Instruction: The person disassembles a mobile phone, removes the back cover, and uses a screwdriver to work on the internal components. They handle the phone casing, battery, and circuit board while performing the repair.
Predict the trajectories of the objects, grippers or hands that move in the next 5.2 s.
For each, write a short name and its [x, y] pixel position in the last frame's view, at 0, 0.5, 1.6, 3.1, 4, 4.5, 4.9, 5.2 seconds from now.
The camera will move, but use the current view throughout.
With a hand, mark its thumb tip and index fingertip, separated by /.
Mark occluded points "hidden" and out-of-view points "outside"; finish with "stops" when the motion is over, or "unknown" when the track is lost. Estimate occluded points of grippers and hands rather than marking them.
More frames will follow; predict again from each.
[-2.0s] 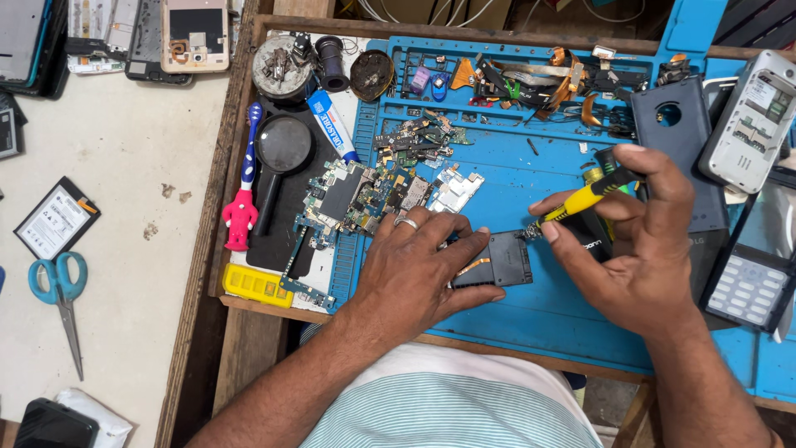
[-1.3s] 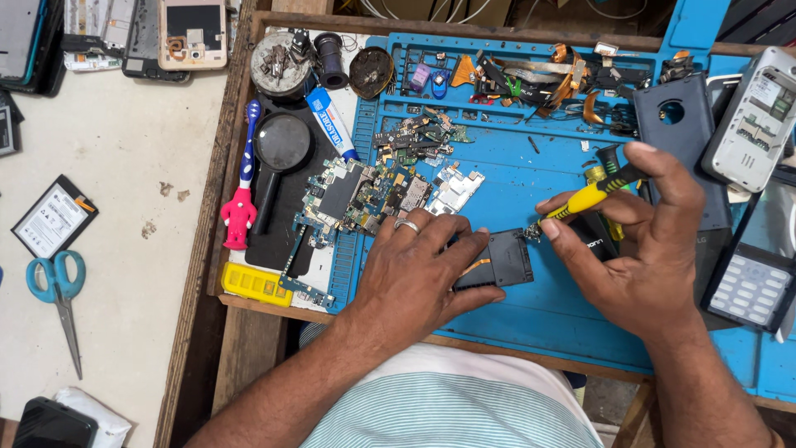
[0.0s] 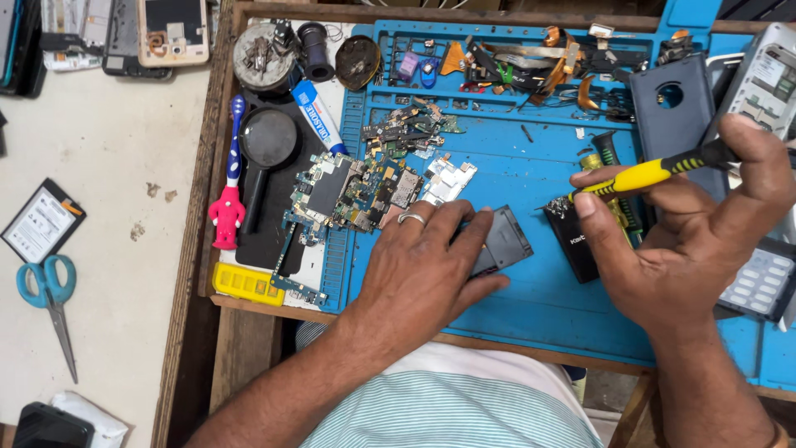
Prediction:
black opened mobile phone: [490, 246] [424, 229] [500, 248] [471, 263] [486, 258] [482, 261] [484, 258] [499, 252]
yellow and black screwdriver: [643, 175] [687, 172] [607, 184] [586, 186] [586, 187] [595, 182] [611, 183] [602, 184]
left hand: [503, 287]/[484, 214] [414, 177]/[464, 191] [509, 284]/[499, 221] [470, 308]/[471, 188] [475, 301]/[477, 251] [475, 305]/[474, 249] [494, 289]/[482, 233] [512, 268]/[499, 229]
right hand: [598, 202]/[725, 138] [625, 199]/[778, 150] [566, 209]/[665, 142] [559, 207]/[632, 159] [558, 202]/[628, 158] [559, 206]/[643, 139] [573, 208]/[665, 150] [564, 205]/[657, 148]

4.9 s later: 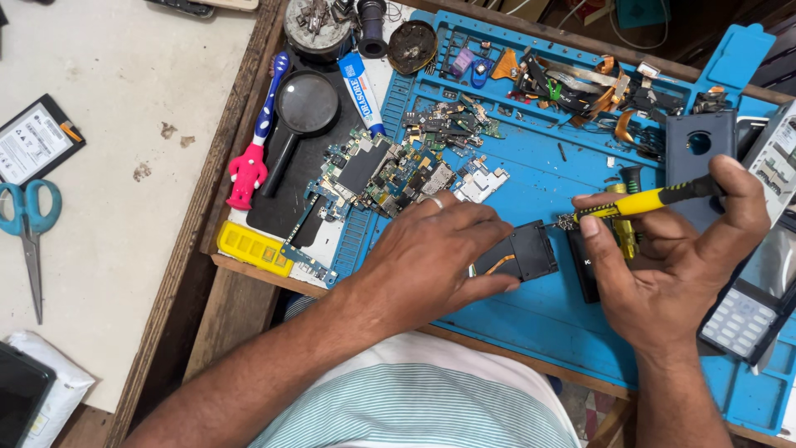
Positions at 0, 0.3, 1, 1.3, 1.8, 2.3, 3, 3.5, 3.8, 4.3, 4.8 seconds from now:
yellow and black screwdriver: [641, 203] [633, 202] [616, 204] [614, 199] [615, 198] [617, 197] [632, 200] [628, 202] [626, 202] [616, 201] [615, 201]
left hand: [508, 289]/[502, 234] [525, 272]/[516, 232] [523, 295]/[519, 225] stops
right hand: [594, 222]/[704, 179] [586, 219]/[699, 175] [566, 220]/[675, 174] [566, 219]/[667, 177] [568, 220]/[678, 166] [567, 214]/[679, 167] [589, 210]/[704, 173] [586, 213]/[692, 172] [585, 212]/[691, 180] [578, 216]/[679, 169] [570, 218]/[672, 168]

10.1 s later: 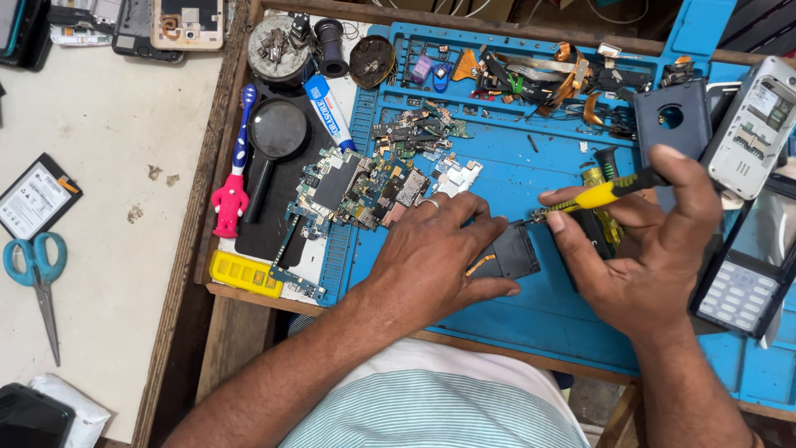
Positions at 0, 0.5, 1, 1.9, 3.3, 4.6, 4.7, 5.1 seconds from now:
right hand: [561, 215]/[652, 155] [555, 217]/[637, 155] [544, 214]/[626, 164] [550, 222]/[627, 156] [543, 216]/[630, 154] [554, 218]/[641, 144] [547, 220]/[632, 151] [546, 221]/[619, 154]

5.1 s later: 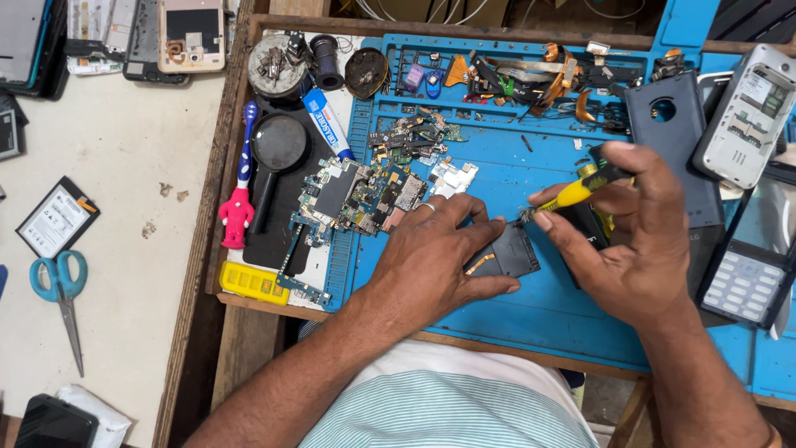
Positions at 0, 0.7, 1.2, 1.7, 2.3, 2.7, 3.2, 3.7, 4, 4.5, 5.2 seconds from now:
yellow and black screwdriver: [573, 194] [578, 186] [541, 184] [565, 167] [517, 190] [516, 188] [512, 182] [622, 130] [607, 139] [581, 150] [567, 162]
left hand: [511, 297]/[500, 227] [511, 292]/[500, 229] [516, 294]/[501, 229] [509, 286]/[482, 227] [505, 289]/[474, 244] [503, 288]/[475, 238] [504, 291]/[483, 234] [502, 295]/[497, 230] [509, 293]/[502, 223] [515, 277]/[501, 221] [514, 278]/[501, 221]
right hand: [541, 218]/[607, 147] [545, 210]/[624, 136] [533, 224]/[561, 138] [552, 203]/[564, 146] [512, 237]/[511, 218] [509, 235]/[514, 220] [506, 234]/[516, 220] [584, 180]/[582, 143] [566, 184]/[671, 77] [548, 184]/[635, 104] [537, 188]/[609, 114]

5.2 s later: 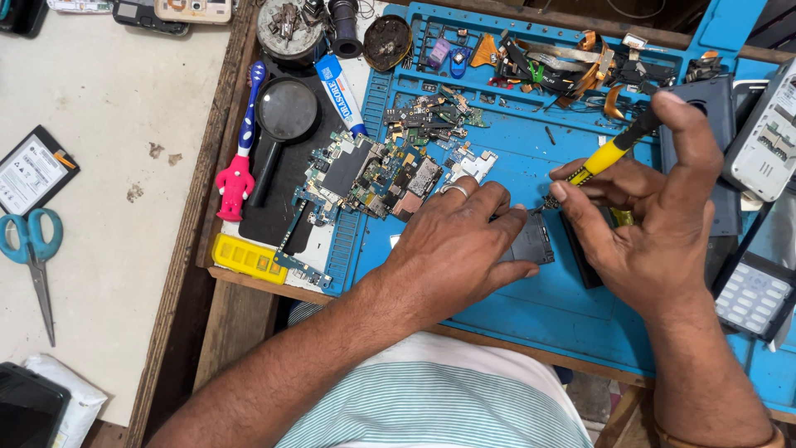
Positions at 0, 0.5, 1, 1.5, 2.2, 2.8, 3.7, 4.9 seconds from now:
black opened mobile phone: [515, 245] [514, 243] [516, 243] [519, 243] [517, 244] [516, 245] [517, 241] [504, 216]
yellow and black screwdriver: [603, 158] [582, 171] [594, 167] [602, 169] [605, 164] [599, 169] [593, 163] [617, 157]
left hand: [530, 276]/[518, 216] [529, 275]/[515, 213] [531, 277]/[522, 214] [536, 280]/[526, 216] [535, 282]/[522, 218] [535, 282]/[523, 217] [535, 281]/[522, 214] [520, 251]/[503, 191]
right hand: [564, 184]/[661, 109] [559, 205]/[624, 131] [564, 196]/[639, 112] [575, 204]/[646, 126] [564, 194]/[662, 113] [564, 209]/[642, 126] [560, 200]/[645, 117] [578, 193]/[681, 95]

